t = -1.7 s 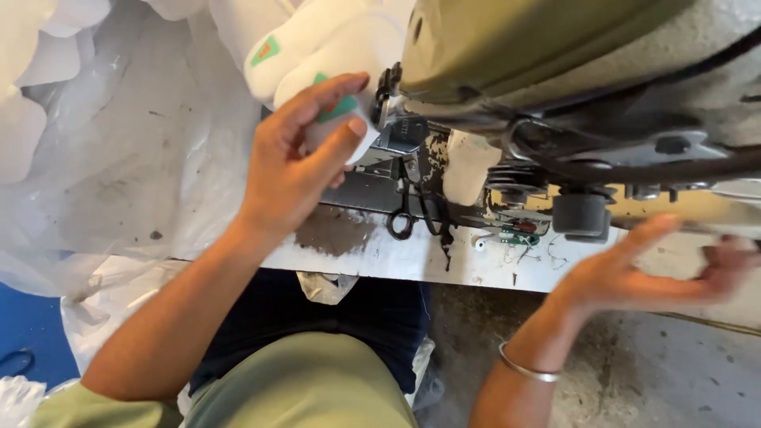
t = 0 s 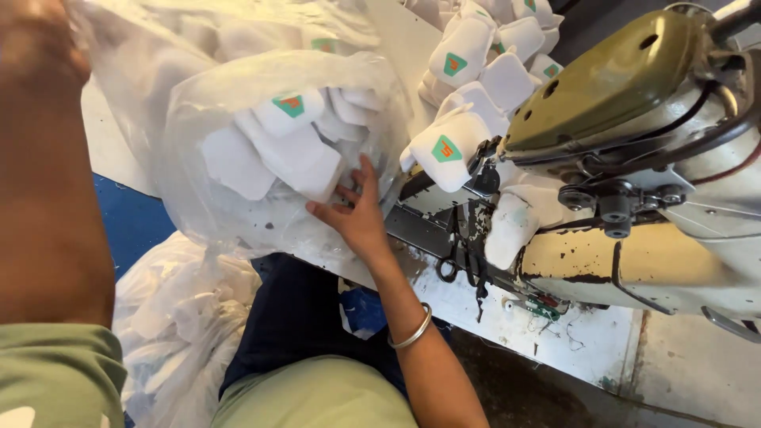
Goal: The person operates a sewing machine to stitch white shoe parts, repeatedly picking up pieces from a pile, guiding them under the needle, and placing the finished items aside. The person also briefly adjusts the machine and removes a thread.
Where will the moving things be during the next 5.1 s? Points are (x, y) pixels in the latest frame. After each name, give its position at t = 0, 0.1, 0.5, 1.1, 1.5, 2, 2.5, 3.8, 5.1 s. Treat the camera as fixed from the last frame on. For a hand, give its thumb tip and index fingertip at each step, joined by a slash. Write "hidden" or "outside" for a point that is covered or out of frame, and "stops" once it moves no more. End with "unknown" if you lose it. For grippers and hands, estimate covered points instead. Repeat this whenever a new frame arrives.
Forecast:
white shoe tongue with green logo: (289, 111) (289, 111) (309, 105) (365, 298) (401, 275) (424, 273) (409, 259) (430, 206) (452, 145)
right hand: (312, 205)/(362, 156) (312, 212)/(351, 162) (321, 197)/(318, 157) (416, 278)/(401, 252) (426, 304)/(431, 276) (468, 282)/(458, 271) (438, 318)/(439, 304) (476, 218)/(485, 206) (482, 180)/(495, 204)

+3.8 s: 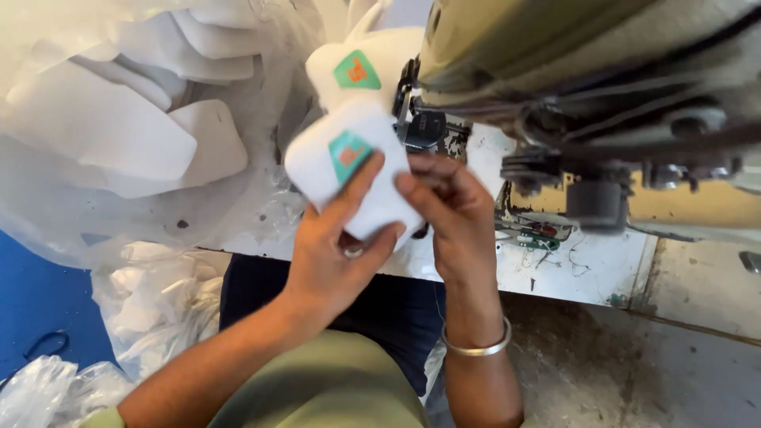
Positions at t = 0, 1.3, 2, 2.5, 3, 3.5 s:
white shoe tongue with green logo: (354, 170) (362, 78) (328, 100) (354, 117) (385, 82) (381, 98)
plain white shoe tongue piece: (103, 121) (103, 121) (103, 121) (103, 121) (103, 121) (150, 173)
left hand: (399, 233)/(384, 161) (356, 130)/(388, 54) (320, 122)/(298, 79) (372, 178)/(355, 121) (378, 116)/(383, 61) (140, 175)/(27, 133)
right hand: (406, 182)/(417, 160) (394, 131)/(423, 161) (399, 137)/(428, 164) (404, 153)/(432, 165) (695, 249)/(734, 270) (518, 258)/(542, 247)

